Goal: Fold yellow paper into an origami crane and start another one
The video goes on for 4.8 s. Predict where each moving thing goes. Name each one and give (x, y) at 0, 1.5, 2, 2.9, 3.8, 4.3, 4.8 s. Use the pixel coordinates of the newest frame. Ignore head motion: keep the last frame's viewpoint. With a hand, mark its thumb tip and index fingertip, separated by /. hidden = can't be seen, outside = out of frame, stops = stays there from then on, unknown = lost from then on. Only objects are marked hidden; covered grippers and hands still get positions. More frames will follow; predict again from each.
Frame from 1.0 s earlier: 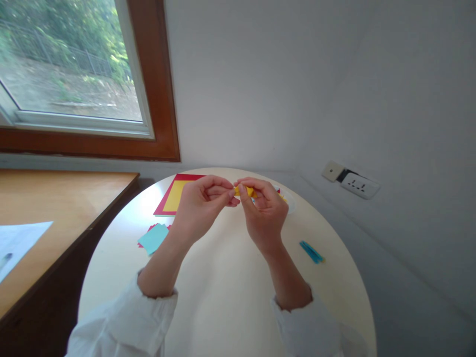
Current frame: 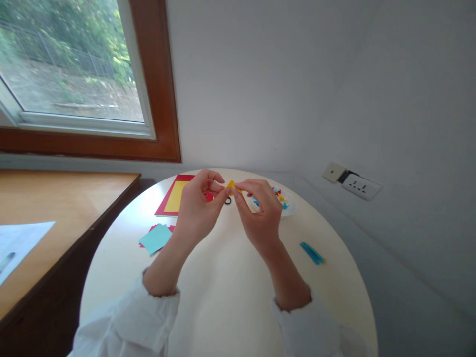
folded yellow origami paper: (232, 186) (224, 189) (222, 193) (227, 193) stops
left hand: (230, 189)/(223, 185) (229, 191)/(231, 193) (231, 191)/(229, 195) (232, 192)/(228, 193) (233, 194)/(223, 199) stops
right hand: (236, 190)/(231, 190) (234, 197)/(232, 192) (235, 194)/(233, 195) (237, 192)/(236, 194) stops

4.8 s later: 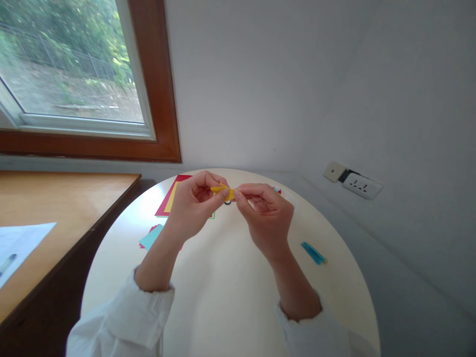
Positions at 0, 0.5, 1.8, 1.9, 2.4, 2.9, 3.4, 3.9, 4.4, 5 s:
folded yellow origami paper: (225, 191) (225, 191) (227, 190) (230, 190) (234, 187) (235, 185) (237, 180) (235, 180) (235, 179) (232, 183)
left hand: (231, 192)/(220, 196) (232, 191)/(216, 193) (235, 190)/(219, 188) (235, 191)/(223, 185) (233, 191)/(228, 189) (234, 189)/(232, 192) (239, 188)/(228, 184) (238, 190)/(230, 179) (239, 187)/(231, 180) (227, 188)/(225, 180)
right hand: (236, 194)/(235, 196) (235, 193)/(235, 194) (233, 190)/(232, 199) (236, 189)/(235, 198) (239, 186)/(239, 193) (237, 186)/(235, 191) (241, 186)/(237, 187) (241, 189)/(230, 186) (239, 190)/(228, 188) (243, 186)/(244, 174)

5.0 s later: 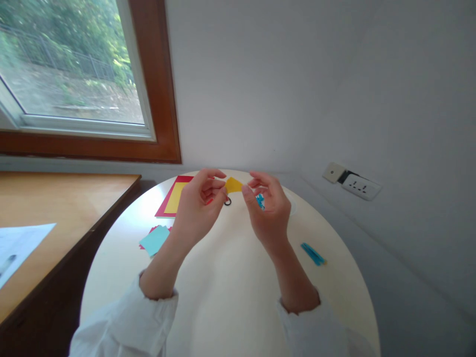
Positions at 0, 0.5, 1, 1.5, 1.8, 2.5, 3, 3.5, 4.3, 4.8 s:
folded yellow origami paper: (234, 185) (238, 186) (238, 186) (236, 189) (233, 193) (232, 193) (232, 192) (235, 190) (237, 192) (240, 200)
left hand: (228, 190)/(227, 182) (232, 194)/(234, 185) (243, 192)/(237, 186) (243, 191)/(237, 187) (244, 190)/(234, 188) (240, 189)/(234, 192) (243, 193)/(233, 192) (235, 191)/(235, 192) (233, 190)/(236, 191) (231, 200)/(238, 197)
right hand: (244, 188)/(246, 176) (242, 191)/(237, 188) (245, 191)/(241, 189) (242, 192)/(239, 188) (240, 194)/(237, 195) (238, 193)/(236, 194) (238, 192)/(239, 190) (242, 190)/(245, 190) stops

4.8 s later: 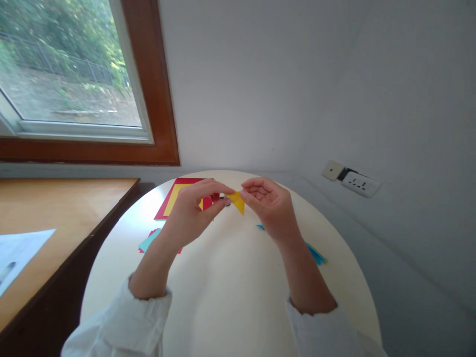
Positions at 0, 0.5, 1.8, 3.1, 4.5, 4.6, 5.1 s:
folded yellow origami paper: (237, 200) (238, 191) (242, 195) (238, 198) (237, 198) stops
left hand: (228, 200)/(235, 197) (227, 191)/(229, 196) (235, 196)/(230, 197) (231, 200)/(225, 201) stops
right hand: (238, 191)/(242, 188) (235, 195)/(235, 187) (239, 191)/(241, 195) (240, 197)/(234, 200) (240, 198)/(234, 197) (240, 198)/(234, 197) (237, 202)/(230, 202)

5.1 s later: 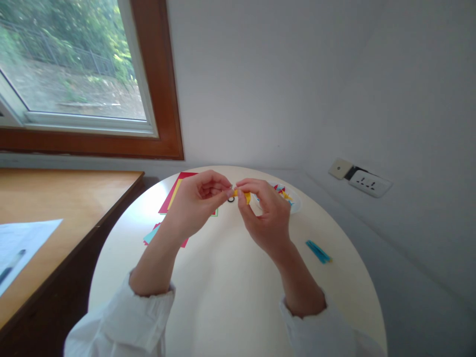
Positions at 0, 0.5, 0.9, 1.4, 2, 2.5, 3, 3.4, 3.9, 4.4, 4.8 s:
folded yellow origami paper: (243, 195) (243, 194) (243, 194) (242, 194) (243, 193) (245, 194) (245, 190) (245, 189) (243, 188) (236, 184) (232, 185)
left hand: (239, 192)/(230, 191) (233, 185)/(227, 196) (240, 188)/(229, 209) (233, 187)/(227, 210) (233, 191)/(229, 208) (237, 191)/(235, 207) (233, 190)/(235, 203) (236, 190)/(238, 200) (235, 190)/(234, 203) (228, 186)/(227, 205) (237, 190)/(229, 181)
right hand: (242, 195)/(236, 196) (243, 195)/(238, 193) (242, 194)/(236, 194) (242, 193)/(237, 192) (240, 192)/(235, 193) (239, 193)/(235, 193) (241, 189)/(237, 187) (240, 189)/(236, 188) (240, 189)/(236, 187) (244, 184)/(239, 183) (244, 186)/(239, 187)

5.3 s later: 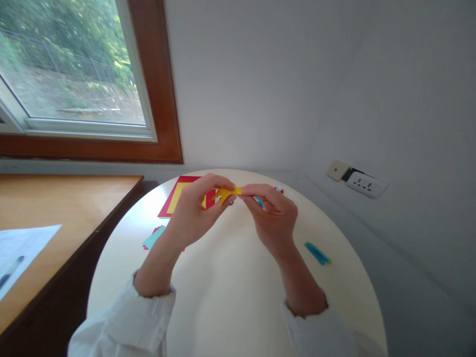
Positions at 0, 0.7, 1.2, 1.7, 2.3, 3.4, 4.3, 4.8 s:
folded yellow origami paper: (228, 193) (222, 191) (219, 192) (221, 193) (223, 192) (225, 187) (240, 185) (238, 183)
left hand: (235, 196)/(234, 193) (232, 188)/(231, 188) (231, 187)/(225, 192) (231, 191)/(224, 193) (232, 191)/(221, 193) (232, 187)/(220, 182) (237, 190)/(235, 193) (240, 190)/(229, 188)
right hand: (243, 194)/(238, 196) (235, 193)/(235, 194) (232, 195)/(234, 197) (234, 194)/(237, 196) (235, 194)/(237, 195) (236, 190)/(241, 184) (242, 186)/(246, 181) (241, 189)/(242, 185)

